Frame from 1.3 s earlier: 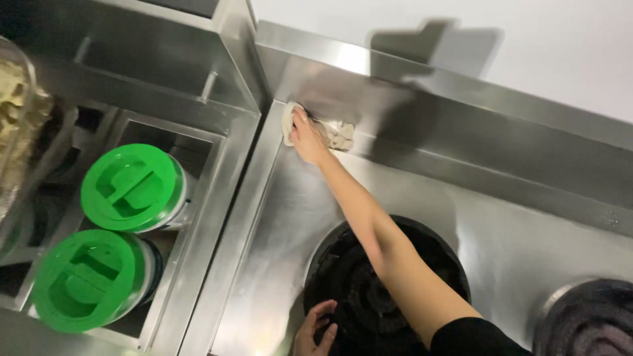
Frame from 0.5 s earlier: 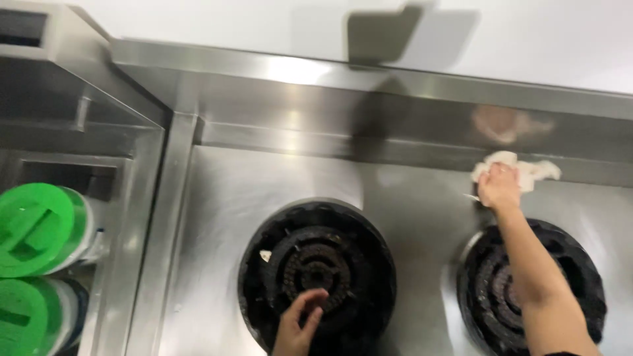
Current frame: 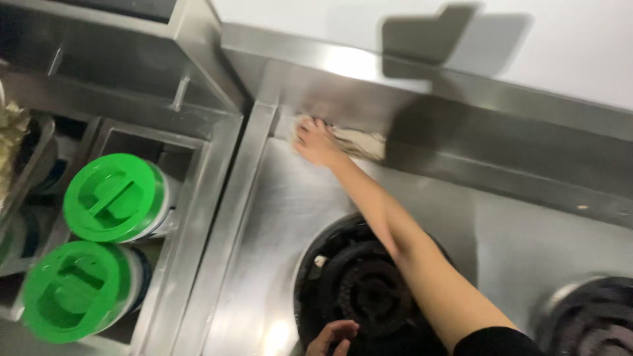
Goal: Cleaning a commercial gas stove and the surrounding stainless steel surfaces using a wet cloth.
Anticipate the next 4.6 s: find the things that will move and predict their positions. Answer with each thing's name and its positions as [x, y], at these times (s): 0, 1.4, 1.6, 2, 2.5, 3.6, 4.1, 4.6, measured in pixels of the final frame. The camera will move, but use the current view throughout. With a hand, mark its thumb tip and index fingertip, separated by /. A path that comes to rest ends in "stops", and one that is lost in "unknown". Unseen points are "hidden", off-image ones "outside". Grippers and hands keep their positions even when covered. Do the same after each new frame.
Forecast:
beige cleaning cloth: [341, 139] [520, 189] [413, 166] [341, 140] [603, 208] outside [603, 195] [598, 205]
left hand: [348, 334]/[352, 322] outside/[370, 348] outside/[362, 342] outside/[358, 338] outside/[432, 353] outside outside outside
right hand: [296, 145]/[298, 130] [477, 196]/[480, 184] [373, 171]/[373, 163] [329, 152]/[325, 140] [602, 223]/[591, 215] outside outside/[630, 176] outside

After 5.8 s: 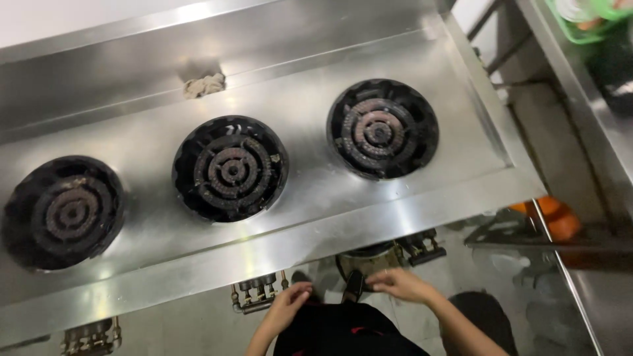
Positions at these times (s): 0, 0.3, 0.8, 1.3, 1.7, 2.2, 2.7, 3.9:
beige cleaning cloth: [204, 86] [204, 86] [204, 86] [210, 91] [378, 67] [230, 85] [292, 81] [320, 78]
left hand: [306, 294]/[310, 287] [289, 256]/[295, 250] unknown
right hand: [376, 292]/[368, 287] [341, 237]/[334, 234] [262, 138]/[254, 132] [223, 94]/[215, 97] [376, 67]/[371, 65] [235, 87]/[215, 85] [308, 86]/[289, 81] [365, 53]/[368, 53]

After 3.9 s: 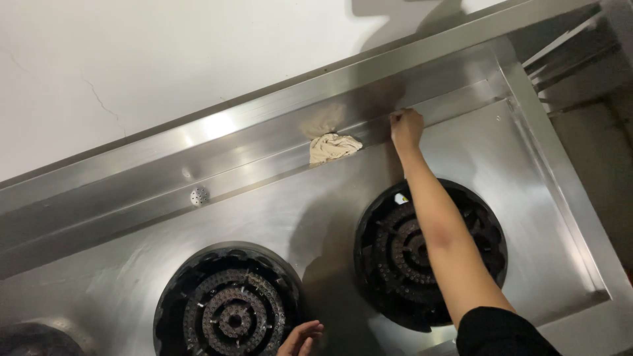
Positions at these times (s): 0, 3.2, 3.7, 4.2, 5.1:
beige cleaning cloth: [333, 148] [232, 180] [460, 98] [464, 92] [314, 153]
right hand: [394, 115]/[397, 115] [252, 185]/[253, 174] [455, 105]/[459, 98] [461, 104]/[475, 86] [327, 139]/[316, 139]

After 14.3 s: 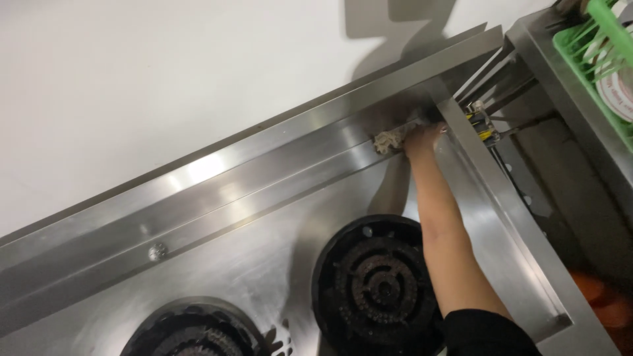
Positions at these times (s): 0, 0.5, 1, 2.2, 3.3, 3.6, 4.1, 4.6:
beige cleaning cloth: [401, 136] [296, 180] [238, 350] outside outside [85, 329] [129, 306] outside
right hand: [411, 137]/[420, 128] [303, 182]/[307, 180] [251, 314]/[234, 321] outside outside [78, 324]/[66, 297] [123, 301]/[124, 277] outside

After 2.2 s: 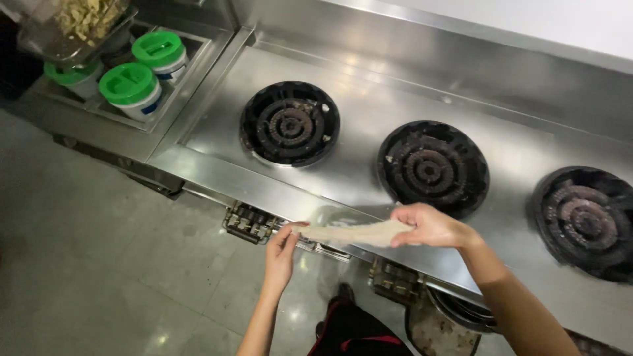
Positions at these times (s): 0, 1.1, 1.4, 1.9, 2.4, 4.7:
beige cleaning cloth: [354, 233] [360, 126] [370, 108] [395, 117] [312, 85] [220, 123]
left hand: [299, 234]/[309, 230] [280, 219]/[288, 215] [283, 207]/[291, 205] [287, 216]/[296, 214] [258, 212]/[267, 206] unknown
right hand: [394, 231]/[397, 228] [354, 119]/[359, 105] [369, 103]/[376, 86] [392, 113]/[409, 100] [304, 86]/[309, 70] [216, 114]/[236, 106]

